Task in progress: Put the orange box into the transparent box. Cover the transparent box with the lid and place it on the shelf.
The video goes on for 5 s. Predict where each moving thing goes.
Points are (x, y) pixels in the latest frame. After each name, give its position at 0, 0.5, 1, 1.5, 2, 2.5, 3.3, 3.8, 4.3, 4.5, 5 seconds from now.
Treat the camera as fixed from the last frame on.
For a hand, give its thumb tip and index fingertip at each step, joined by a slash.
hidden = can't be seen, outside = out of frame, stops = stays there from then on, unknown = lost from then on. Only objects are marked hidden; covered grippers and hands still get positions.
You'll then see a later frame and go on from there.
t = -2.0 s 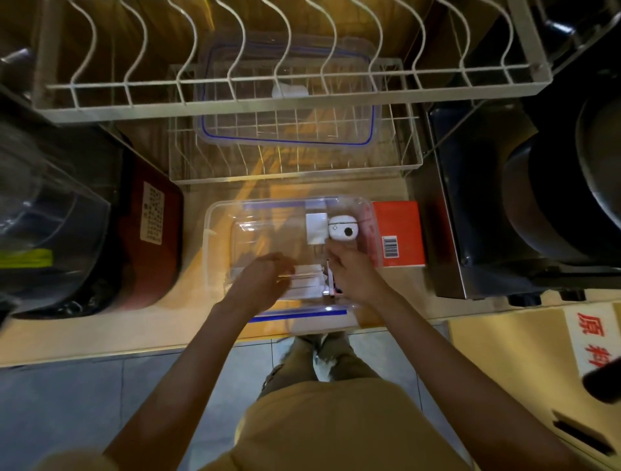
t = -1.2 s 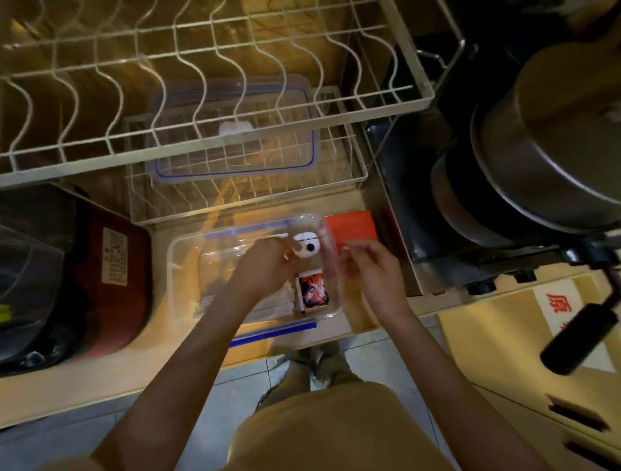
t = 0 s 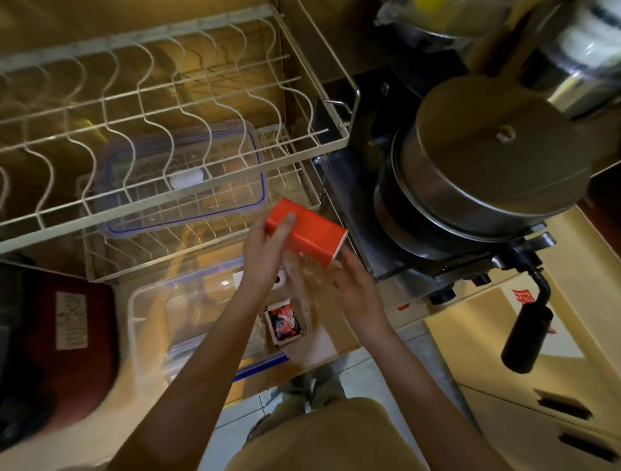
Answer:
orange box: (307, 232) (271, 258) (205, 304) (182, 308) (185, 314) (188, 312) (187, 322) stops
clear lid with blue seal: (182, 179) (182, 179) (182, 179) (182, 179) (182, 179) (182, 179) (188, 179) (206, 210) (188, 268) (210, 301) (220, 305)
left hand: (293, 212)/(285, 208) (251, 248)/(237, 241) (187, 320)/(176, 298) (166, 323)/(150, 307) (190, 343)/(156, 306) (202, 350)/(174, 306) (186, 305)/(174, 278) (156, 273)/(100, 227) (89, 317)/(92, 301) (82, 332)/(102, 331) (116, 338)/(117, 334)
right hand: (330, 252)/(323, 236) (323, 236)/(302, 255) (216, 285)/(234, 258) (200, 303)/(203, 275) (205, 304)/(204, 288) (210, 305)/(204, 286) (261, 233)/(237, 221) (258, 238)/(255, 238) (229, 238)/(206, 217) (238, 240)/(229, 227) (279, 273)/(284, 252)

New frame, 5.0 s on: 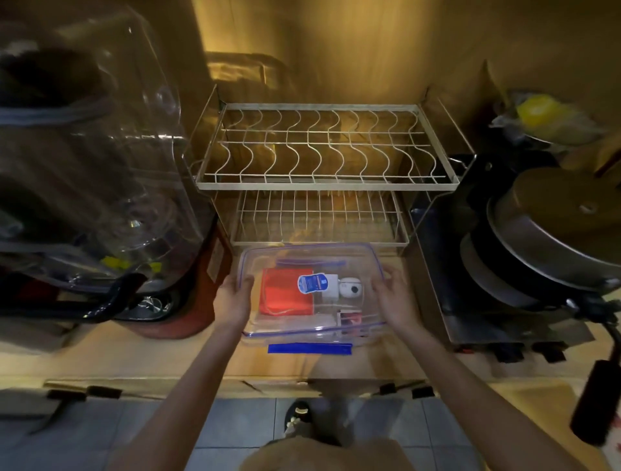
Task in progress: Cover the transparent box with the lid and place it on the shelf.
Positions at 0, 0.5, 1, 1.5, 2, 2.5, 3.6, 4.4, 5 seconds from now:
clear lid with blue seal: (311, 289) (312, 294) (310, 297) (314, 307) (313, 307) (314, 302) (313, 298) (312, 300) (321, 271)
transparent box with blue latches: (310, 305) (310, 305) (310, 305) (310, 305) (310, 305) (310, 305) (310, 305) (312, 307) (324, 301)
left hand: (248, 275)/(243, 278) (253, 277)/(247, 278) (253, 280)/(243, 279) (254, 287)/(244, 282) (253, 287)/(241, 283) (254, 283)/(243, 278) (256, 280)/(244, 276) (257, 281)/(247, 276) (251, 259)/(244, 269)
right hand: (374, 270)/(378, 261) (368, 279)/(371, 271) (365, 282)/(366, 275) (296, 261)/(313, 269) (293, 258)/(316, 260) (305, 273)/(307, 271) (305, 342)/(302, 330) (346, 309)/(353, 298) (390, 275)/(391, 278)

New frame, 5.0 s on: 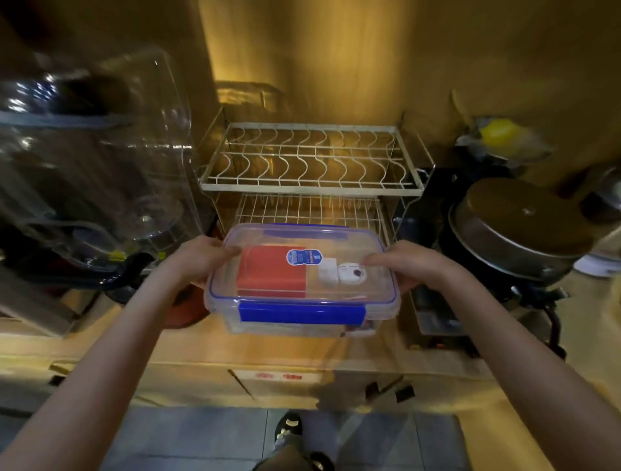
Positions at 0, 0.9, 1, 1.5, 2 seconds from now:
clear lid with blue seal: (304, 263) (297, 129) (294, 127) (286, 110) (283, 104)
transparent box with blue latches: (304, 286) (295, 149) (292, 145) (284, 125) (282, 119)
left hand: (241, 245)/(235, 256) (249, 118)/(225, 109) (250, 117)/(228, 105) (268, 98)/(251, 90) (266, 98)/(249, 87)
right hand: (357, 261)/(361, 267) (354, 120)/(364, 123) (351, 118)/(359, 121) (340, 99)/(349, 102) (342, 90)/(343, 107)

